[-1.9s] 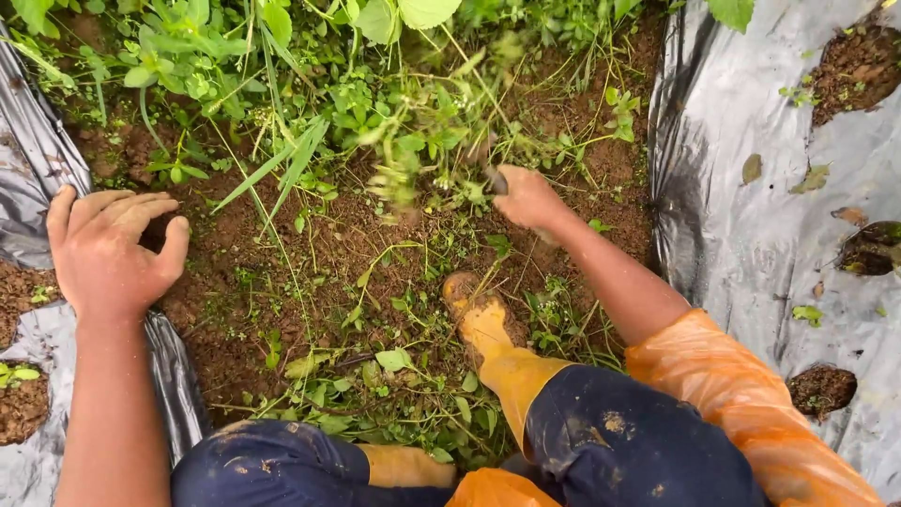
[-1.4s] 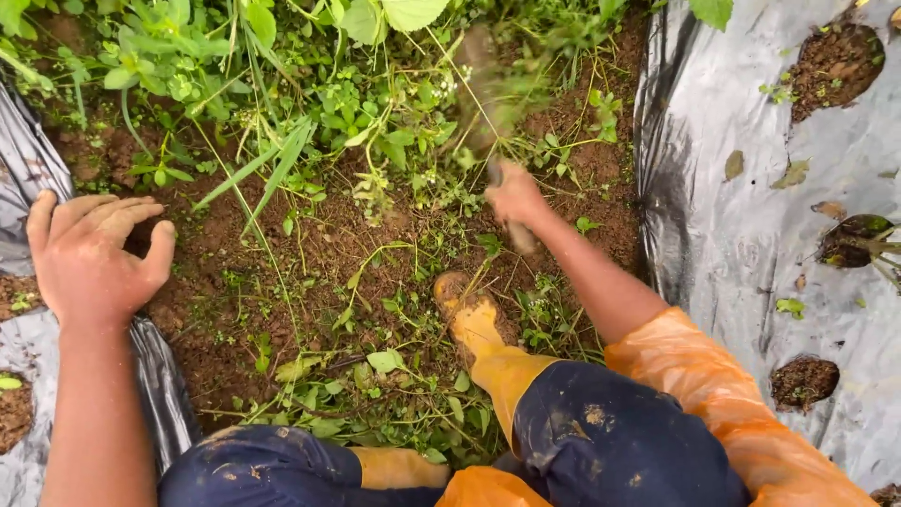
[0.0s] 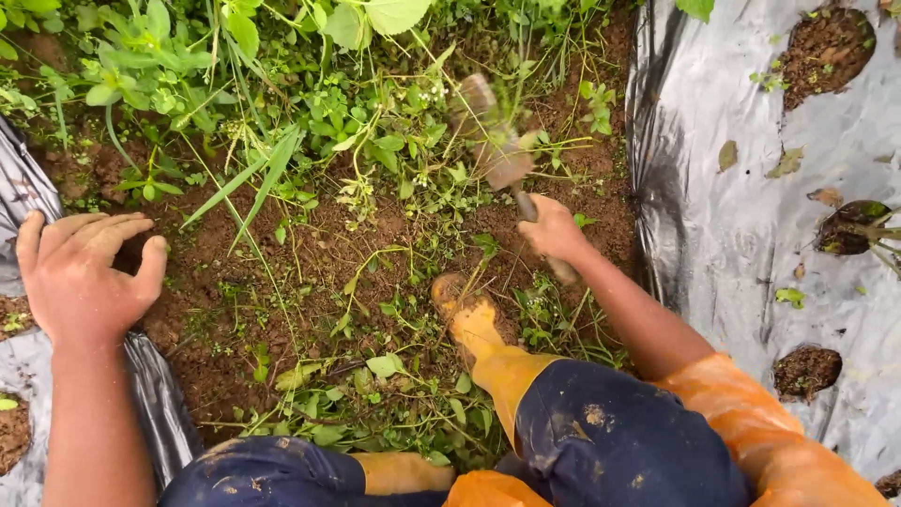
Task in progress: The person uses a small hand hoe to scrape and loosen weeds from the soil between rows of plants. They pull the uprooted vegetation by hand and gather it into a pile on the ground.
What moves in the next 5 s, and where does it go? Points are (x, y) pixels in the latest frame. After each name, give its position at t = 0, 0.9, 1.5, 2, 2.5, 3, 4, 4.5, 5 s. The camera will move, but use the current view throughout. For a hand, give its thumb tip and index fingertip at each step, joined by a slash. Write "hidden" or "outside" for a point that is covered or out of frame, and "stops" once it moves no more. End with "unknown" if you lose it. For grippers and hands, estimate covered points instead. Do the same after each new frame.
cleaver-like hand hoe with wooden handle: (505, 166) (471, 216) (395, 251) (401, 273) (506, 211) (513, 64) (434, 99) (430, 101) (410, 144)
left hand: (154, 234)/(144, 227) (164, 241)/(157, 234) (387, 328)/(385, 271) (357, 299)/(348, 239) (312, 258)/(302, 230) (292, 258)/(296, 248) (247, 247)/(231, 233) (250, 259)/(193, 221) (252, 261)/(198, 218)
right hand: (523, 227)/(522, 222) (497, 270)/(506, 268) (444, 310)/(435, 301) (449, 322)/(446, 316) (553, 263)/(547, 256) (519, 91)/(516, 121) (458, 122)/(462, 144) (440, 120)/(448, 144) (420, 165)/(425, 174)

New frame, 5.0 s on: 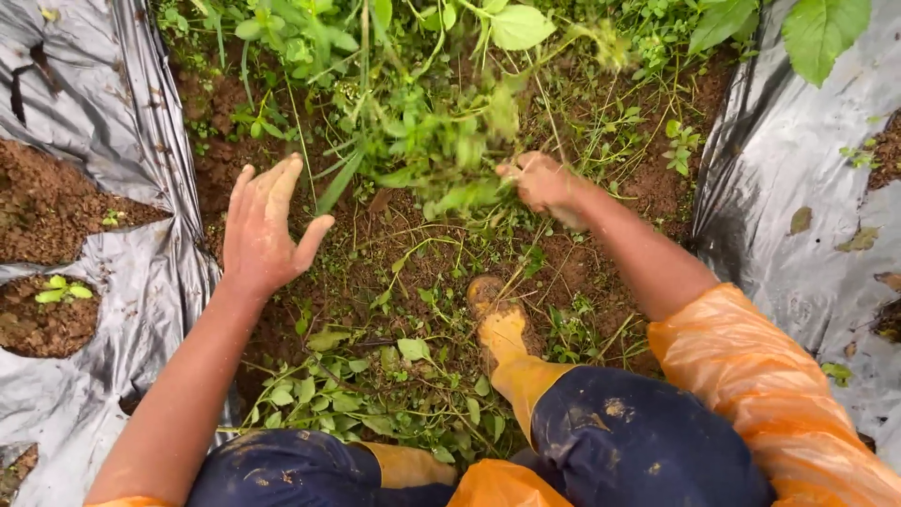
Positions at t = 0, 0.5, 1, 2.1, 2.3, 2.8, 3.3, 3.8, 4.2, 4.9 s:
cleaver-like hand hoe with wooden handle: (496, 141) (530, 148) (536, 145) (545, 85) (483, 111) (463, 136) (470, 153) (513, 235) (623, 130) (571, 130)
left hand: (333, 213)/(299, 160) (325, 220)/(315, 190) (311, 212)/(306, 208) (323, 228)/(320, 226) (324, 231)/(320, 225) (322, 236)/(319, 231) (304, 247)/(302, 243) (269, 223)/(262, 209) (261, 210)/(244, 193) (263, 215)/(241, 189)
right hand: (501, 163)/(500, 173) (557, 192)/(566, 193) (548, 188)/(547, 208) (532, 126)/(525, 148) (505, 151)/(507, 169) (487, 156)/(492, 166) (485, 176)/(489, 184) (544, 265)/(557, 255) (636, 161)/(627, 195) (579, 177)/(573, 197)

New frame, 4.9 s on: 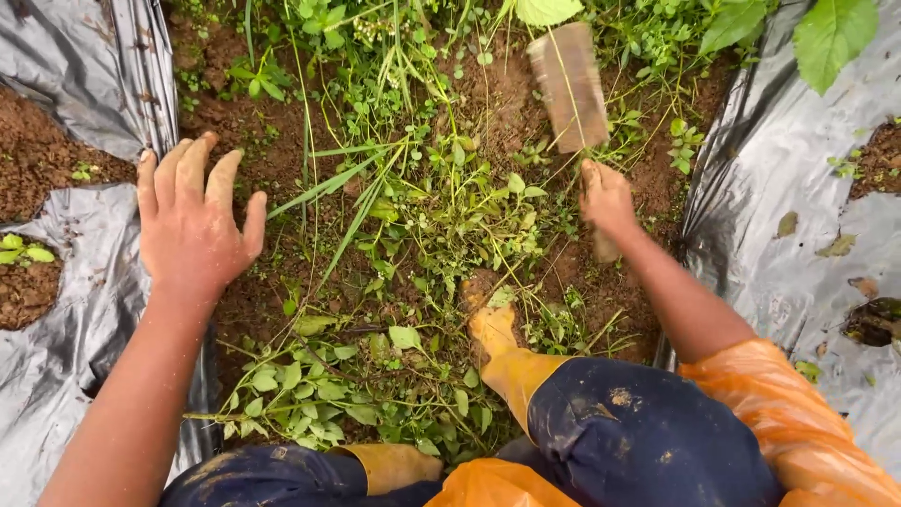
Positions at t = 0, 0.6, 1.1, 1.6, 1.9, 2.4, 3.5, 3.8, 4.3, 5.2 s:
cleaver-like hand hoe with wooden handle: (579, 121) (554, 117) (488, 122) (517, 20) (490, 28) (458, 49) (498, 230) (625, 163) (656, 182) (644, 163)
right hand: (583, 169)/(575, 189) (545, 164)/(545, 191) (521, 155)/(519, 178) (519, 40)/(507, 79) (490, 56)/(484, 93) (477, 89)/(479, 105) (524, 261)/(545, 262) (625, 211)/(624, 229) (652, 217)/(645, 243) (638, 193)/(634, 222)

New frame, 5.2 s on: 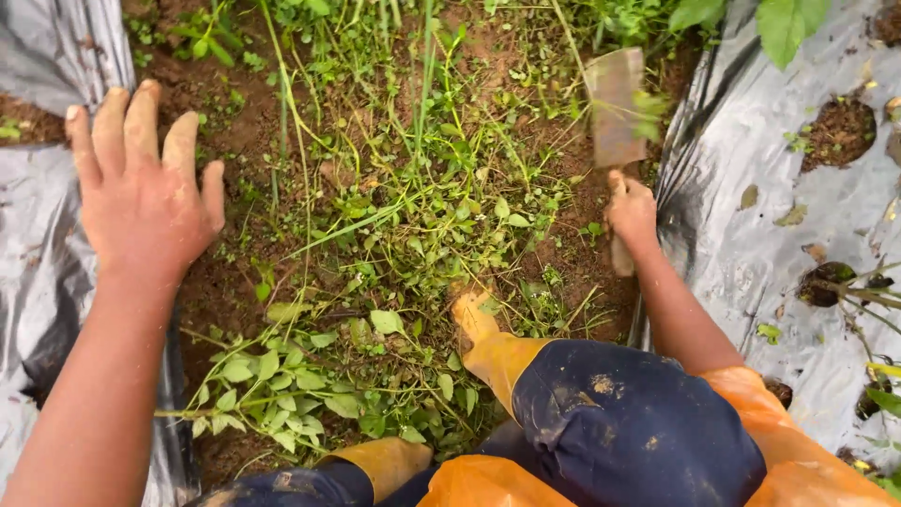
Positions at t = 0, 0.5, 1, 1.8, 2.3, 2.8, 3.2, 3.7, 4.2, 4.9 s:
cleaver-like hand hoe with wooden handle: (617, 141) (513, 156) (456, 201) (479, 57) (431, 57) (433, 46) (422, 15) (414, 6) (375, 32) (418, 18)
left hand: (211, 161)/(188, 118) (208, 156)/(187, 118) (204, 153)/(184, 117) (199, 151)/(183, 118) (196, 149)/(181, 116) (189, 149)/(178, 117) stops
right hand: (612, 170)/(609, 200) (532, 194)/(534, 212) (486, 228)/(501, 231) (504, 96)/(508, 119) (447, 105)/(453, 129) (454, 77)/(458, 111) (428, 50)/(434, 87) (424, 37)/(430, 65) (430, 82)/(427, 75) (436, 76)/(432, 71)

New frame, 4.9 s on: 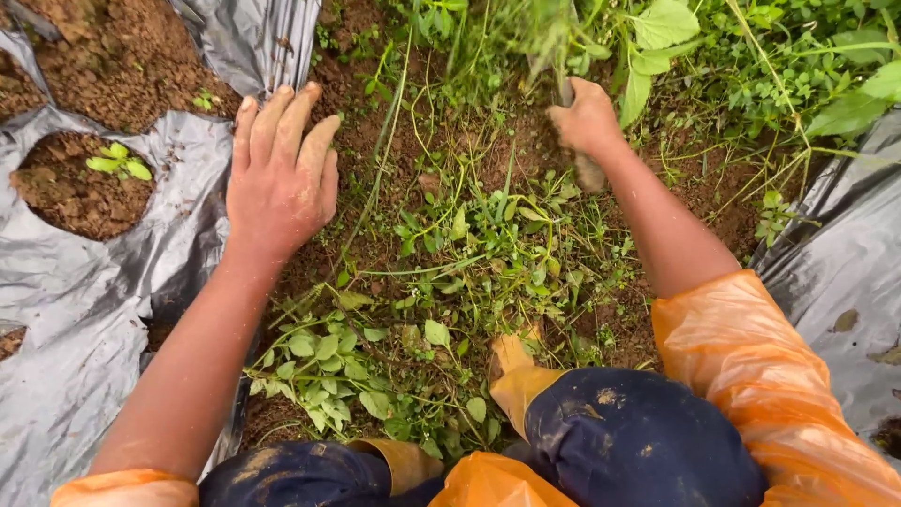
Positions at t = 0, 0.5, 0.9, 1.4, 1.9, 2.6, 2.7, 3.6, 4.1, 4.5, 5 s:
cleaver-like hand hoe with wooden handle: (555, 65) (545, 76) (550, 75) (529, 97) (552, 105) (547, 102) (553, 87) (535, 99) (512, 152) (588, 178) (535, 129)
right hand: (554, 121)/(552, 116) (563, 133)/(563, 129) (551, 145)/(553, 140) (564, 152)/(561, 151) (575, 169)/(569, 163) (570, 167)/(575, 164) (564, 167)/(559, 160) (562, 176)/(555, 180) (564, 204)/(557, 207) (650, 221)/(649, 233) (577, 186)/(569, 179)

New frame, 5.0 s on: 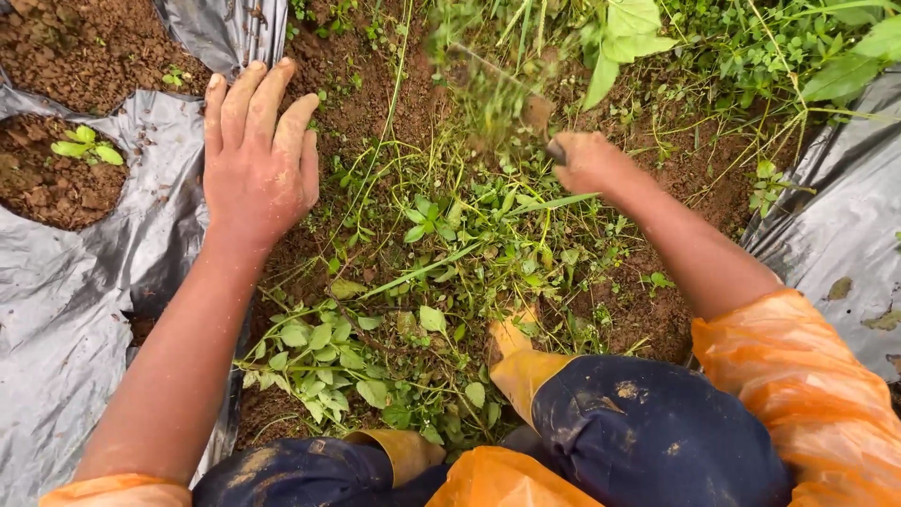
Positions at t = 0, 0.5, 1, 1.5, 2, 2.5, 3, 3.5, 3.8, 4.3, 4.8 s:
cleaver-like hand hoe with wooden handle: (525, 110) (558, 97) (535, 237) (560, 74) (509, 39) (498, 32) (468, 41) (464, 106) (476, 179) (584, 54) (502, 25)
right hand: (570, 167)/(561, 159) (568, 175)/(562, 166) (592, 257)/(592, 264) (574, 143)/(582, 137) (522, 117)/(519, 110) (521, 105)/(520, 90) (508, 107)/(502, 95) (522, 154)/(513, 142) (546, 195)/(536, 201) (602, 137)/(603, 136) (546, 101)/(545, 87)

